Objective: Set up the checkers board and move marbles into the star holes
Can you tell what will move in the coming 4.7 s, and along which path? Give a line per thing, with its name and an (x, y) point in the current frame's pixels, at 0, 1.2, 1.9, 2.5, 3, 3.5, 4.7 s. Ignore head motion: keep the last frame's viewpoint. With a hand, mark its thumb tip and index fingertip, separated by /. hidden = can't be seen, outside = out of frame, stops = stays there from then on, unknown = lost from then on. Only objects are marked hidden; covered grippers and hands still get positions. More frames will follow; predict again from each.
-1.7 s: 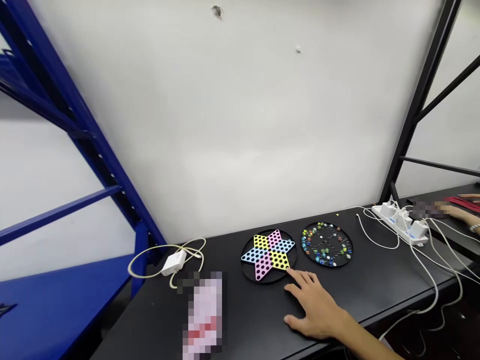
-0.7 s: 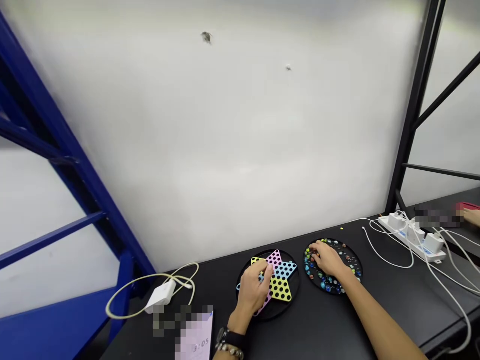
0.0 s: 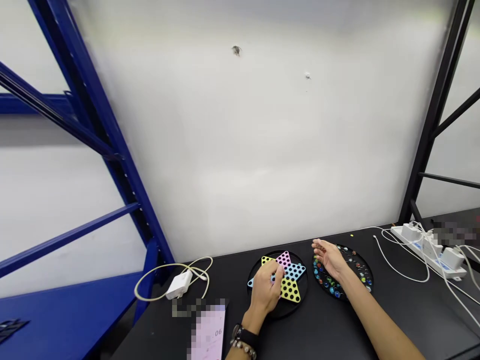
left hand: (281, 265)/(282, 278) (283, 266)/(285, 281) (284, 267)/(286, 282) (287, 269)/(285, 286) stops
right hand: (316, 240)/(315, 242) (350, 246)/(350, 247) (337, 255)/(334, 257) (326, 262)/(325, 258) (322, 264)/(322, 264) (329, 250)/(331, 257) (295, 261)/(289, 260)

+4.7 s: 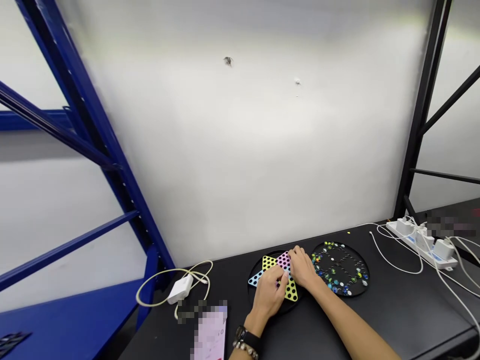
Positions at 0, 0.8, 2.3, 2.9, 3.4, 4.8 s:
right hand: (294, 260)/(288, 259) (319, 272)/(319, 271) (297, 259)/(293, 260) (333, 249)/(328, 241) (325, 246)/(323, 244) (312, 240)/(317, 246)

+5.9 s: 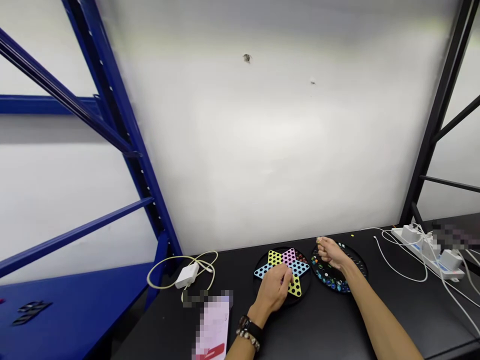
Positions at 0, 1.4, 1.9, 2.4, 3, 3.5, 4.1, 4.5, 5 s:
bunch of yellow-green marbles: (322, 248) hidden hidden (305, 274) stops
right hand: (316, 237)/(319, 243) (290, 268)/(295, 280) (296, 260)/(299, 270) (357, 273)/(353, 276) (327, 251)/(322, 254) (329, 274)/(326, 276) (303, 273)/(301, 278) (343, 275)/(339, 272) (334, 281)/(337, 286)

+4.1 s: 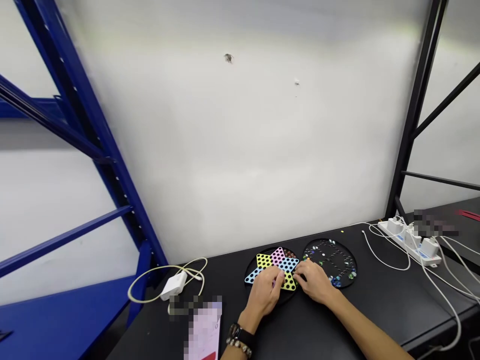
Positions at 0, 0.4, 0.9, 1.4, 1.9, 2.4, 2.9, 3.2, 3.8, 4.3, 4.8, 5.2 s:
bunch of dark blue marbles: hidden hidden hidden hidden (333, 263) (332, 262) (331, 261) (331, 260) hidden hidden hidden (344, 262)
right hand: (295, 273)/(294, 278) (334, 272)/(330, 269) (326, 279)/(329, 283) (328, 258)/(338, 274) (327, 250)/(326, 257) (324, 280)/(316, 271) (323, 276)/(323, 278) (325, 247)/(324, 256) (316, 280)/(314, 278) (317, 279)/(318, 281) (314, 276)/(321, 281) (339, 245)/(338, 254)

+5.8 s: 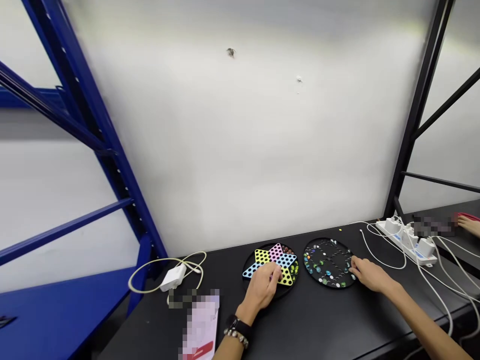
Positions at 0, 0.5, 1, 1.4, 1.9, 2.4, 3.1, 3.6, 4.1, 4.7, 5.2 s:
bunch of dark blue marbles: (347, 255) (353, 252) (328, 264) (305, 275) (275, 290) stops
left hand: (279, 265)/(280, 282) (278, 265)/(281, 280) (256, 265)/(264, 259) (261, 266)/(269, 262) (262, 265)/(270, 262) (266, 264)/(272, 264) (268, 263)/(274, 265) stops
right hand: (353, 268)/(354, 271) (348, 236)/(348, 247) (259, 289)/(260, 289) (264, 296)/(262, 288) (281, 277)/(280, 264) (319, 276)/(316, 272) (306, 275)/(308, 278) (307, 270)/(314, 282) (317, 246)/(325, 266) (301, 260)/(303, 259) (303, 265)/(303, 259)

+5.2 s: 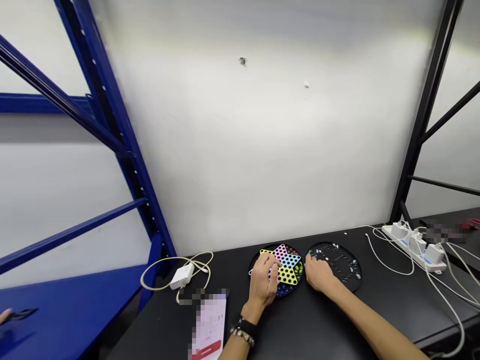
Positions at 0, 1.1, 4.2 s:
left hand: (275, 263)/(281, 269) (275, 263)/(280, 270) (263, 271)/(273, 282)

